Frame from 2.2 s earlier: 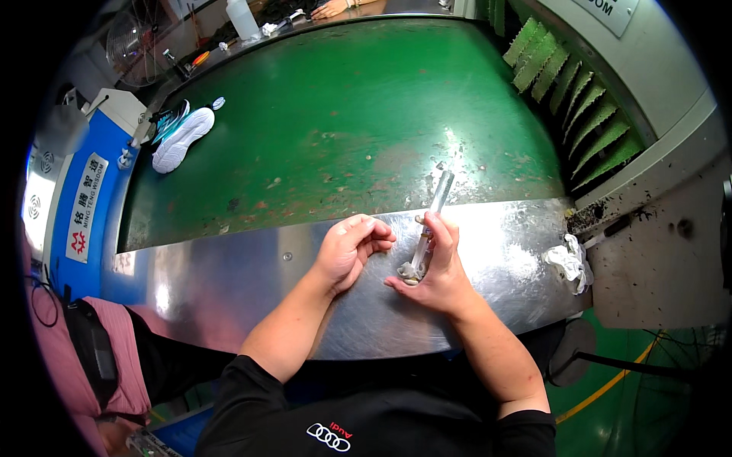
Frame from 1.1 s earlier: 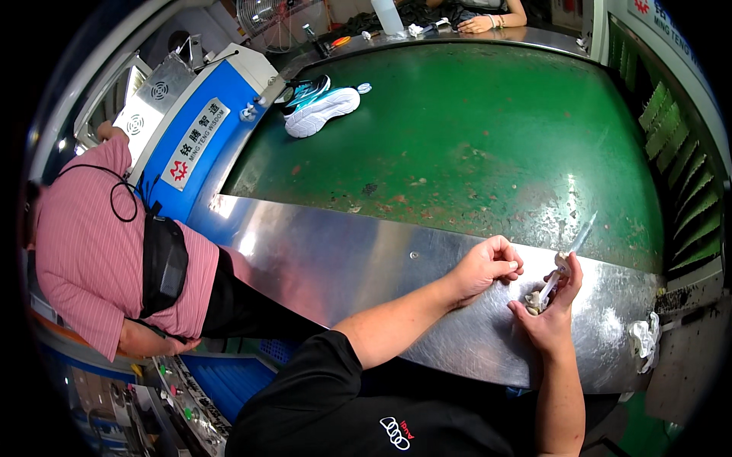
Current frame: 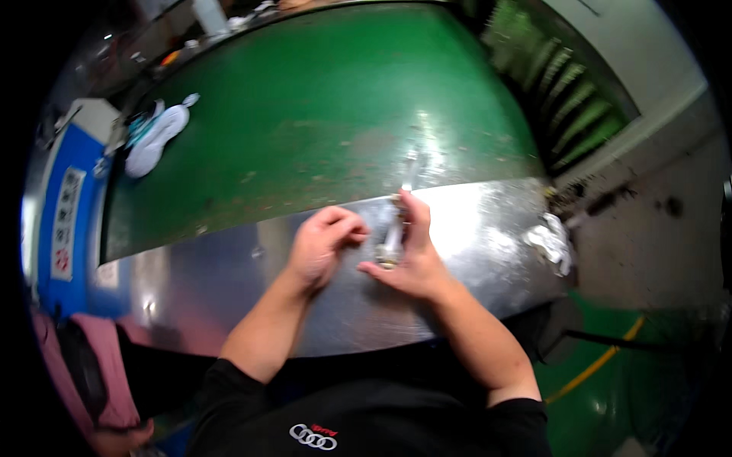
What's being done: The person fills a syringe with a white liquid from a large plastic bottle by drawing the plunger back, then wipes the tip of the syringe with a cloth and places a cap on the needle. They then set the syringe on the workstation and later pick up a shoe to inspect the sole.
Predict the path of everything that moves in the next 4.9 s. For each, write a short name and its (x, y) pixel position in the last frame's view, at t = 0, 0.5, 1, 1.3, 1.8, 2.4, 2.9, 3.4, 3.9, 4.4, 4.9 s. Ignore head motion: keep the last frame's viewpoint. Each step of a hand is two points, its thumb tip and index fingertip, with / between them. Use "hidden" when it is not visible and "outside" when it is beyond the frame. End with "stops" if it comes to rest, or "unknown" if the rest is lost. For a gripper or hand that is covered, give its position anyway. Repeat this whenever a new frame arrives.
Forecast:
clear plastic syringe: (399, 211) (415, 201) (412, 205) (410, 206) (391, 193) (392, 192) (391, 188) (400, 193) (411, 204) stops
left hand: (349, 220)/(356, 223) (360, 216)/(372, 217) (365, 228)/(372, 222) (369, 241)/(362, 234) (342, 231)/(340, 226) (344, 233)/(347, 228) (344, 234)/(338, 228) (344, 235)/(339, 232) (364, 247)/(357, 243) (375, 245)/(366, 243) (370, 242)/(372, 240)
right hand: (364, 266)/(406, 191) (377, 262)/(420, 191) (371, 266)/(414, 194) (368, 263)/(412, 193) (350, 262)/(394, 188) (351, 257)/(397, 186) (349, 250)/(395, 181) (354, 249)/(405, 182) (365, 266)/(414, 192) (376, 264)/(421, 195) (372, 265)/(418, 195)

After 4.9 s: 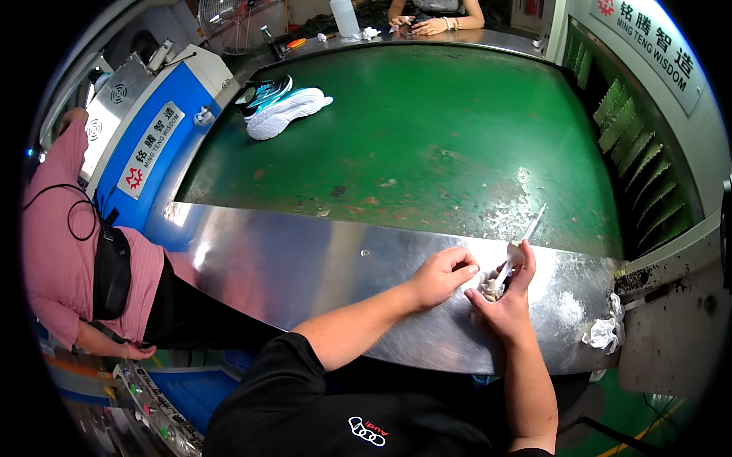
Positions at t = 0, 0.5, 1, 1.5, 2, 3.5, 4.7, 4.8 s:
clear plastic syringe: (515, 252) (518, 252) (518, 252) (528, 253) (531, 252) (523, 251) (502, 254) (504, 254)
left hand: (471, 272)/(472, 272) (473, 282)/(473, 278) (472, 277)/(476, 276) (473, 282)/(470, 287) (475, 280)/(469, 291) (454, 247)/(455, 270) (458, 264)/(465, 264) (462, 268)/(465, 265)
right hand: (467, 293)/(522, 244) (469, 294)/(526, 244) (467, 296)/(524, 245) (473, 288)/(534, 244) (480, 283)/(540, 241) (469, 287)/(527, 241) (452, 305)/(510, 243) (454, 302)/(516, 243)

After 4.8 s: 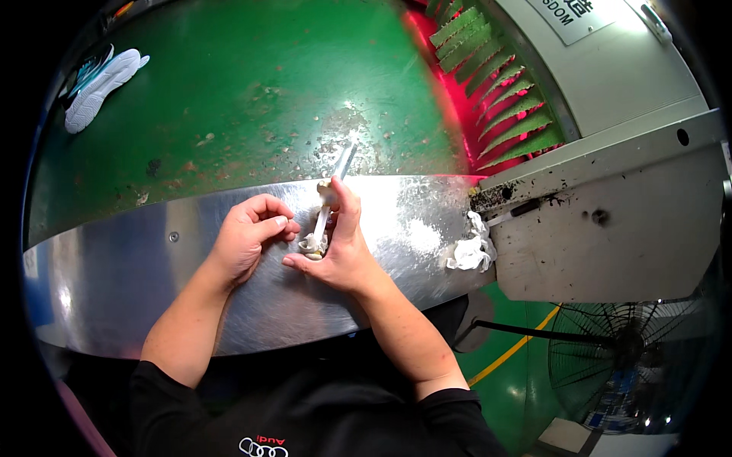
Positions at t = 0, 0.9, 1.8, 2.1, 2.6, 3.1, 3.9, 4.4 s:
clear plastic syringe: (329, 192) (346, 188) (331, 191) (328, 197) (338, 205) (340, 199) (349, 191) (384, 234)
black and teal sneaker with white sole: (101, 89) (101, 89) (101, 89) (101, 89) (105, 84) (108, 86) (206, 126) (229, 138)
left hand: (283, 219)/(286, 214) (289, 218)/(286, 213) (185, 162)/(184, 147) (85, 143)/(67, 158) (93, 110)/(72, 118) (86, 110)/(72, 103) (159, 202)/(158, 164) (226, 140)/(210, 85)
right hand: (287, 260)/(341, 178) (297, 255)/(347, 179) (295, 254)/(339, 180) (293, 267)/(333, 188) (303, 286)/(347, 198) (298, 281)/(349, 192) (299, 253)/(356, 185) (337, 288)/(390, 223)

